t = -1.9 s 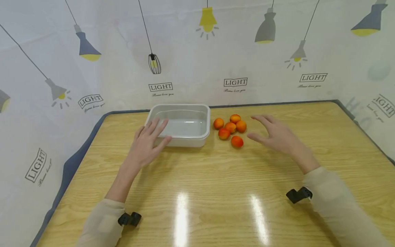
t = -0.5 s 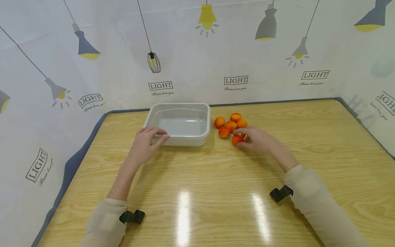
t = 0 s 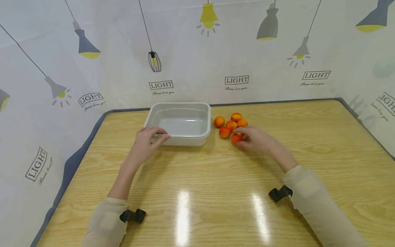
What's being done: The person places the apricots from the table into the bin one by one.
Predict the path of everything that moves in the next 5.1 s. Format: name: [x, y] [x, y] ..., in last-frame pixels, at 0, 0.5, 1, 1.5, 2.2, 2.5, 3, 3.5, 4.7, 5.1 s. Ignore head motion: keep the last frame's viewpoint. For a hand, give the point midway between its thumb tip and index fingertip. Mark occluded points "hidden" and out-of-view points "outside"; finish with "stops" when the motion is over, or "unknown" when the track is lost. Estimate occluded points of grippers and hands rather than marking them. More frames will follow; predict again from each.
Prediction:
red-orange apricot: [237, 139] [234, 129] [228, 125] [221, 122] [207, 120] [203, 123] [200, 132] stops
right hand: [234, 138] [230, 131] [226, 125] [219, 121] [206, 121] [203, 123] [202, 123] [204, 123] [222, 116] [228, 113]

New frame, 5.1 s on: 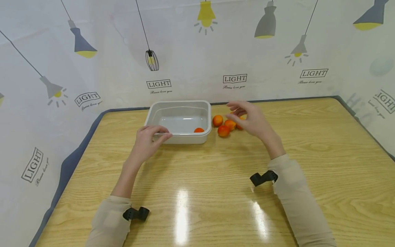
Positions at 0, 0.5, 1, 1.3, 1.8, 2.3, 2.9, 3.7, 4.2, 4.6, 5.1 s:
red-orange apricot: [239, 126] [239, 126] [239, 126] [239, 126] [240, 123] [242, 124] [241, 119] [233, 111] [221, 111] [211, 115] [201, 121]
right hand: [226, 112] [232, 112] [236, 114] [237, 117] [237, 121] [238, 123] [238, 119] [230, 112] [220, 113] [211, 117] [202, 123]

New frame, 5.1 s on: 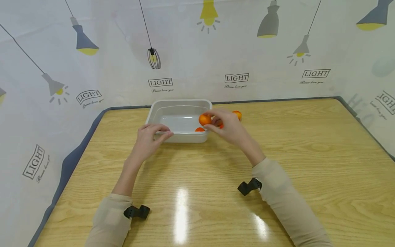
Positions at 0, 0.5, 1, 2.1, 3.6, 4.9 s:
red-orange apricot: [205, 119] [186, 117] stops
right hand: [204, 122] [205, 120] [209, 118] [221, 114] [230, 121] [231, 123]

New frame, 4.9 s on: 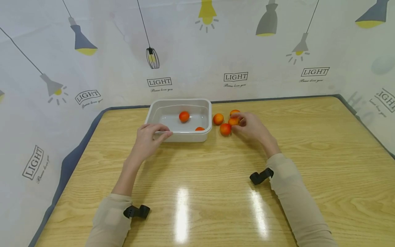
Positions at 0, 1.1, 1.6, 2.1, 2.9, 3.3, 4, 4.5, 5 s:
orange apricot: [234, 121] [229, 114] [223, 112] [215, 114] [199, 122] [187, 121] [166, 119] stops
right hand: [231, 122] [226, 114] [221, 114] [213, 116] [202, 120] [204, 119] [214, 115] [219, 115] [224, 117]

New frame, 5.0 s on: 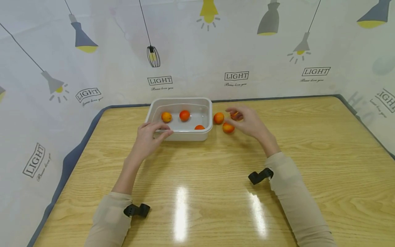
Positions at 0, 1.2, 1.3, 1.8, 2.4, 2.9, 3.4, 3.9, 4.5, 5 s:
red-orange apricot: [228, 128] [228, 127] [228, 126] [228, 119] [226, 114] [220, 111] [210, 113] [204, 116] [163, 124] [163, 124]
right hand: [225, 116] [225, 125] [225, 125] [226, 119] [223, 114] [218, 112] [209, 114] [203, 118] [204, 118] [210, 110]

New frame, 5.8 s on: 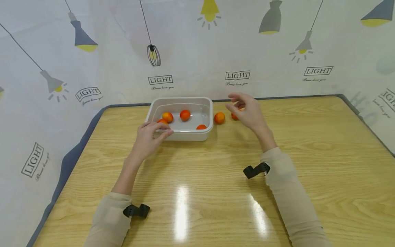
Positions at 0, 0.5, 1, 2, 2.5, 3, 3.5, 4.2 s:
orange apricot: [236, 115] [236, 115] [237, 114] [234, 117] [235, 114] [233, 109] [225, 106] [209, 112]
right hand: [226, 102] [231, 106] [232, 111] [231, 116] [231, 114] [230, 110] [223, 107] [208, 113]

